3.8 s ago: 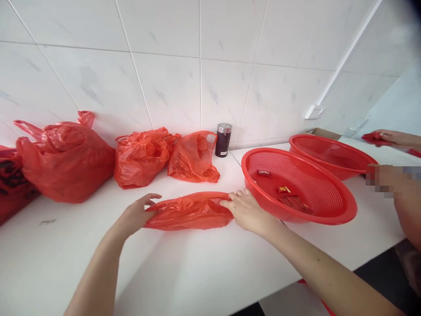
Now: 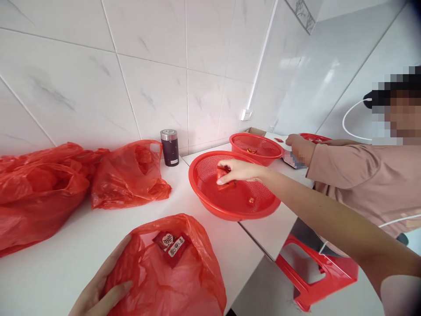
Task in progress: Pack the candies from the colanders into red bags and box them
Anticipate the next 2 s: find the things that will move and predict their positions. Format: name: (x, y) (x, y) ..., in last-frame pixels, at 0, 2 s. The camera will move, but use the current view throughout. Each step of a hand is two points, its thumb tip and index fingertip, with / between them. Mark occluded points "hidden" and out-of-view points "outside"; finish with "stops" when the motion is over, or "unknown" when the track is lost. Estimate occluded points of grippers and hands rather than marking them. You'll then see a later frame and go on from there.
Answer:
handful of red wrapped candies: (224, 178) (150, 261)
right hand: (219, 187)/(221, 180) (213, 218)/(199, 211)

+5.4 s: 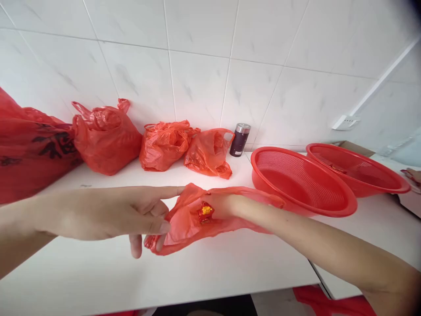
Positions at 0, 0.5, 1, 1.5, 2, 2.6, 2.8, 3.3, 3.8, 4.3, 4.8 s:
red plastic bag: (204, 221) (184, 211) (203, 195) (209, 208) (204, 194) (200, 204) (198, 204) (180, 203) (185, 206) (184, 197) (186, 198)

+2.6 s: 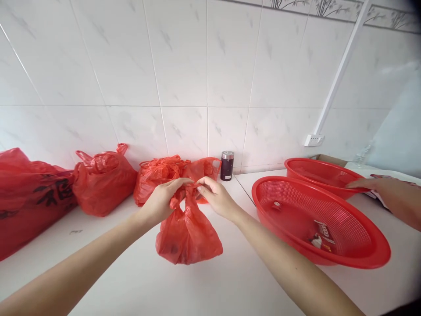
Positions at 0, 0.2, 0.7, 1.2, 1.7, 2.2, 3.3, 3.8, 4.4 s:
red plastic bag: (188, 233) (188, 233) (173, 236) (178, 239) (178, 230) (180, 231) (182, 235) (179, 234) (184, 237)
left hand: (180, 197)/(193, 187) (171, 204)/(180, 206) (149, 216)/(154, 212) (175, 217)/(169, 226) (176, 208)/(168, 220) (175, 214)/(175, 211) (173, 223)/(184, 221) (171, 218)/(180, 215) (147, 238)/(144, 263)
right hand: (198, 189)/(194, 192) (211, 201)/(206, 203) (198, 209)/(199, 205) (202, 231)/(191, 219) (202, 233)/(194, 217) (202, 220)/(198, 218) (200, 228)/(192, 219) (202, 223)/(197, 221) (202, 209)/(211, 221)

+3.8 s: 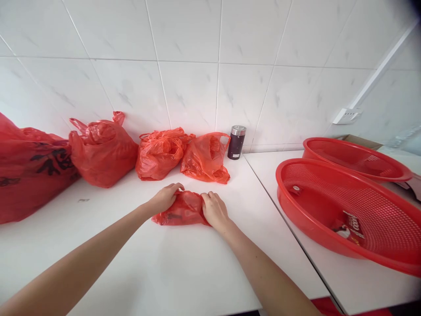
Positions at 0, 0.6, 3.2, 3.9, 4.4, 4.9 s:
translucent red outer bag: (206, 158) (206, 158) (216, 175) (216, 183) (206, 154) (211, 168)
crumpled bundle of red bags: hidden hidden (231, 168) (240, 187) (246, 178) (249, 177)
left hand: (175, 194)/(184, 192) (147, 215)/(146, 238) (198, 162)/(197, 159) (204, 155)/(205, 161) (194, 125)/(194, 125) (208, 148)/(205, 150)
right hand: (206, 201)/(201, 199) (206, 188)/(216, 200) (258, 189)/(256, 185) (228, 194)/(225, 191) (250, 178)/(249, 170) (252, 179)/(248, 176)

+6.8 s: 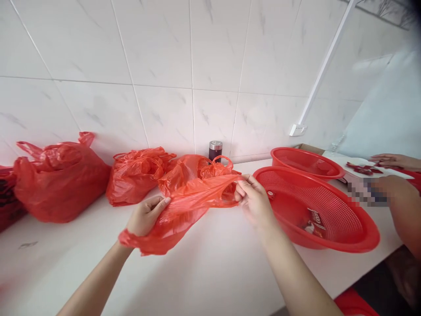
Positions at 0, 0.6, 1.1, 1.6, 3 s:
red plastic bag: (178, 215) (204, 239) (184, 246) (214, 252) (224, 237)
bunch of red and white candy packets: (314, 223) (314, 223) (314, 223) (314, 223) (291, 212)
left hand: (171, 197)/(165, 211) (190, 207)/(192, 199) (145, 213)/(146, 214) (200, 229)/(207, 231) (202, 241)/(200, 222)
right hand: (239, 177)/(240, 183) (221, 175)/(207, 179) (227, 265)/(228, 274) (229, 288)/(218, 280) (291, 223)/(289, 212)

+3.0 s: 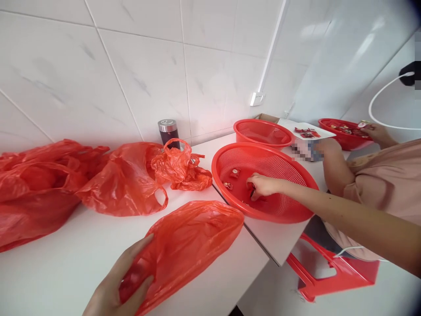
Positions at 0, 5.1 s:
left hand: (151, 268)/(150, 239) (48, 263)/(75, 224)

